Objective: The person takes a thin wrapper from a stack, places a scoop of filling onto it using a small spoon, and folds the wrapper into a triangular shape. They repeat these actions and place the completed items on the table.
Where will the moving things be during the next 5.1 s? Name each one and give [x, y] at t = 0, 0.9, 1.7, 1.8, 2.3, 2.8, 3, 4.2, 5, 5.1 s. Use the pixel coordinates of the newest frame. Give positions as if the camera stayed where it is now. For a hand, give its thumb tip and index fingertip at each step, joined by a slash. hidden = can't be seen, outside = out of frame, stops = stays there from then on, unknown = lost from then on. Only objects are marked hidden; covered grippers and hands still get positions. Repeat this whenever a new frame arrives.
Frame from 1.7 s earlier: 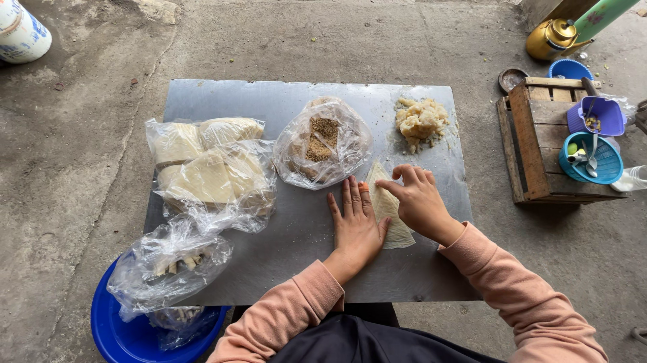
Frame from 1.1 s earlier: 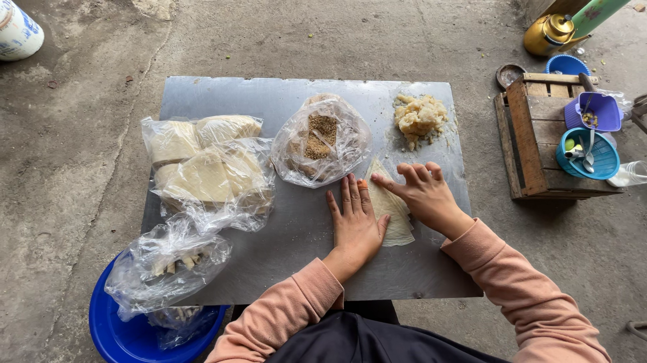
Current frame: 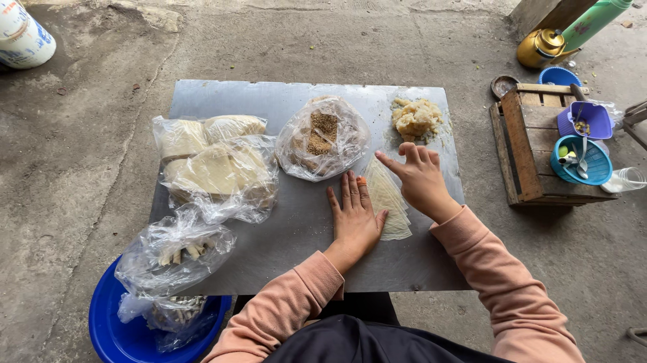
thin triangular pastry wrapper: hidden [384, 211] [386, 214] [397, 205] [340, 232] [338, 240] stops
small spoon: hidden hidden hidden hidden hidden [314, 144] [336, 135] [373, 147] [365, 232] [363, 233]
left hand: [387, 209]/[358, 177] [384, 211]/[357, 178] [369, 227]/[371, 201] [369, 227]/[371, 201] [326, 223]/[317, 205] [325, 243]/[314, 216] [325, 244]/[316, 218] [327, 247]/[316, 220] [321, 246]/[313, 221] [320, 247]/[312, 221]
right hand: [408, 170]/[379, 154] [426, 216]/[408, 196] [402, 216]/[416, 193] [419, 202]/[434, 180] [339, 224]/[348, 196] [320, 147]/[318, 141] [342, 132]/[337, 134] [388, 146]/[377, 145] [378, 228]/[370, 228] [378, 231]/[370, 230]

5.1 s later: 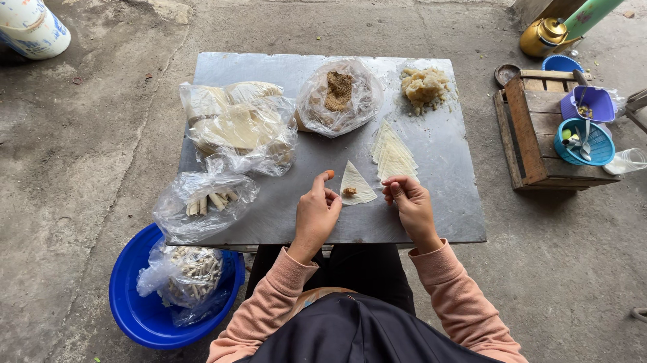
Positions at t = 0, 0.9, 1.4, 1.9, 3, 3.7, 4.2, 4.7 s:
left hand: [338, 199]/[331, 174] [346, 195]/[341, 175] [351, 195]/[345, 172] [353, 196]/[348, 172] [348, 205]/[348, 174] [352, 208]/[349, 177] [351, 202]/[349, 177] [347, 192]/[341, 169]
right hand: [393, 183]/[385, 184] [370, 87]/[363, 87] [382, 178]/[386, 170] [371, 200]/[378, 196] [358, 199]/[353, 194] [357, 195]/[354, 193] [356, 196]/[354, 193] [356, 192]/[357, 189]

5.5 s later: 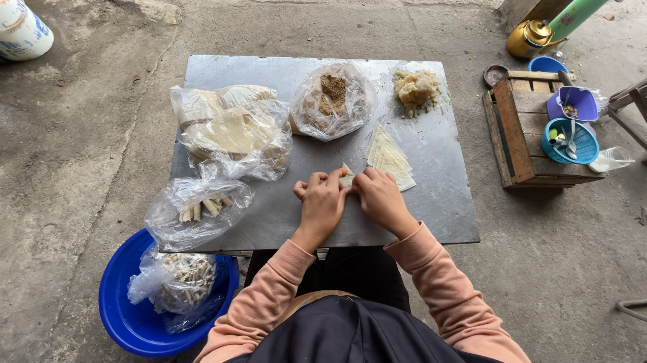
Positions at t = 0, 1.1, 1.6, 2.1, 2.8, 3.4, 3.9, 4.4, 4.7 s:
thin triangular pastry wrapper: [347, 179] [351, 183] [348, 181] [349, 186] [347, 180] [349, 184] [207, 206] hidden hidden
left hand: [347, 189]/[345, 173] [350, 188]/[349, 171] [347, 186]/[344, 167] [346, 188]/[343, 168] [345, 179]/[328, 154] [349, 186]/[345, 161] [208, 213]/[200, 203] [235, 220]/[220, 209] [376, 178]/[394, 155]
right hand: [355, 189]/[357, 187] [355, 190]/[358, 185] [354, 189]/[356, 184] [354, 191]/[356, 187] [348, 179]/[358, 170] [378, 169]/[381, 166] [385, 188]/[391, 178] [385, 180]/[389, 176] [407, 162]/[407, 160]

